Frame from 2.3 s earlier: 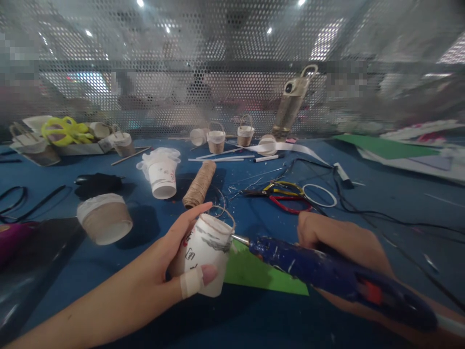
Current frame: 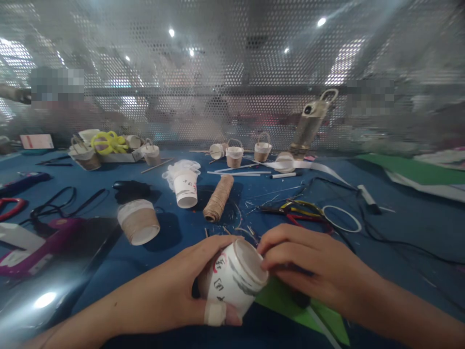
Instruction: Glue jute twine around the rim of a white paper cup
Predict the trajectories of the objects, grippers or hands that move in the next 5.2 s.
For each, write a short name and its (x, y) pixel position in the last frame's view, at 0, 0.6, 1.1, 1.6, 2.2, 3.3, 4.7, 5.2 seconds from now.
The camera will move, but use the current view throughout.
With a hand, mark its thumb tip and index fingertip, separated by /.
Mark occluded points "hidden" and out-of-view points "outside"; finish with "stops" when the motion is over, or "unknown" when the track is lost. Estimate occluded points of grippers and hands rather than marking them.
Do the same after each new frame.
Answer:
white printed paper cup with twine: (237, 277) (240, 276) (250, 266) (249, 269) (248, 270) (251, 277) (250, 279) (249, 280)
brown paper cup basket with white trim: (139, 222) (139, 222) (139, 222) (155, 221) (171, 224) (150, 240) (153, 250) (153, 250)
left hand: (245, 325)/(248, 248) (247, 316)/(247, 235) (177, 230)/(180, 203) (164, 229)/(166, 204) (174, 238)/(188, 224) (125, 222)/(136, 231) (169, 324)/(166, 324) unknown
right hand: (275, 261)/(263, 273) (256, 312)/(243, 255) (260, 287)/(257, 245) (258, 291)/(253, 251) (261, 289)/(251, 251) (263, 297)/(252, 258) (262, 298)/(253, 261) (264, 303)/(253, 265)

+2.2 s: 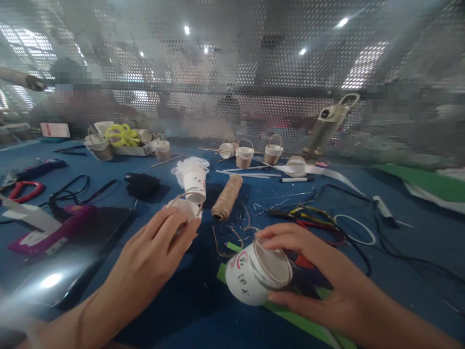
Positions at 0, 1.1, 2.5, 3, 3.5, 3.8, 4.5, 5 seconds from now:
white printed paper cup with twine: (258, 272) (261, 279) (260, 281) (259, 283) (261, 291) (264, 290) (263, 288) (264, 294)
brown paper cup basket with white trim: (182, 219) (158, 232) (163, 243) stops
left hand: (183, 233)/(198, 220) (136, 213)/(145, 222) (178, 317)/(175, 316) unknown
right hand: (270, 293)/(263, 254) (272, 301)/(263, 261) (271, 302)/(265, 264) (272, 307)/(265, 267) (271, 314)/(267, 271) (275, 314)/(269, 270) (272, 319)/(271, 268) (271, 330)/(272, 275)

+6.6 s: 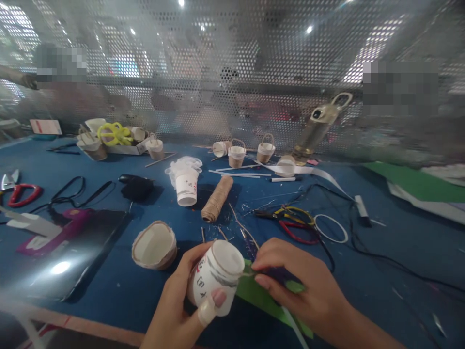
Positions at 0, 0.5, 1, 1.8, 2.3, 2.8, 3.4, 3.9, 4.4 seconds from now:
white printed paper cup with twine: (217, 277) (219, 285) (224, 283) (226, 284) (225, 285) (226, 283) stops
left hand: (222, 283)/(212, 249) (223, 292)/(216, 255) (231, 302)/(223, 257) (233, 312)/(225, 260) (234, 309)/(224, 258) (233, 306)/(225, 256) (230, 295)/(226, 252) (237, 303)/(226, 253) (238, 302)/(228, 256)
right hand: (255, 272)/(254, 274) (255, 275)/(256, 285) (249, 296)/(245, 279) (252, 292)/(253, 296) (252, 288)/(248, 293) (255, 288)/(252, 291) (265, 273)/(258, 266) (255, 283)/(255, 282) (252, 283)/(248, 283)

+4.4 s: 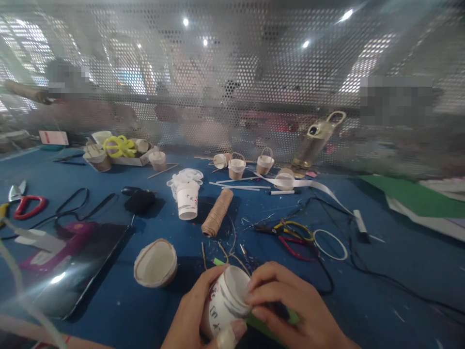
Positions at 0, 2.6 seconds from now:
right hand: (251, 307)/(247, 307) (267, 191)/(267, 183)

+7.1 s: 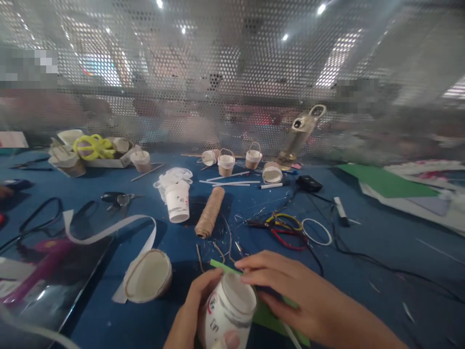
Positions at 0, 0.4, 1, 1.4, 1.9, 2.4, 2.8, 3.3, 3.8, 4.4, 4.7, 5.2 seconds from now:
white printed paper cup with twine: (228, 311) (231, 320) (219, 315) (217, 312) (218, 308) (219, 308) (218, 307) (217, 307) (218, 307) (216, 304) stops
blue hot glue gun: hidden hidden hidden (268, 289) (270, 288) (315, 285) (310, 316) (314, 326) (314, 331) (311, 332) (311, 327) (310, 323)
right hand: (262, 290)/(243, 286) (265, 302)/(255, 305) (249, 304)/(253, 309) (287, 276)/(262, 269) (302, 288)/(272, 274) (295, 278)/(300, 281) (288, 289)/(296, 305) (287, 296)/(299, 314) (282, 284)/(298, 311) (284, 284)/(299, 312) (284, 284)/(299, 308) (285, 284)/(296, 306)

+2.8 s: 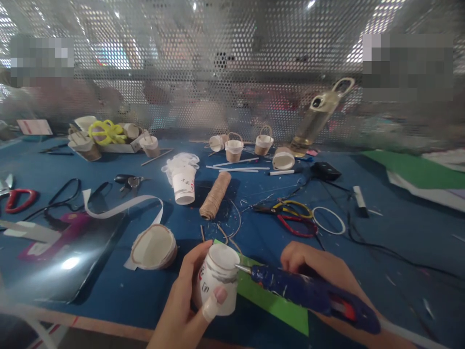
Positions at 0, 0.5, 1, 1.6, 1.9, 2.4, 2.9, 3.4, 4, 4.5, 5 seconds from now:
blue hot glue gun: (311, 295) (314, 304) (314, 309) (311, 309) (311, 305) (310, 302) (310, 304) (310, 302) (310, 306) (312, 306) (306, 306)

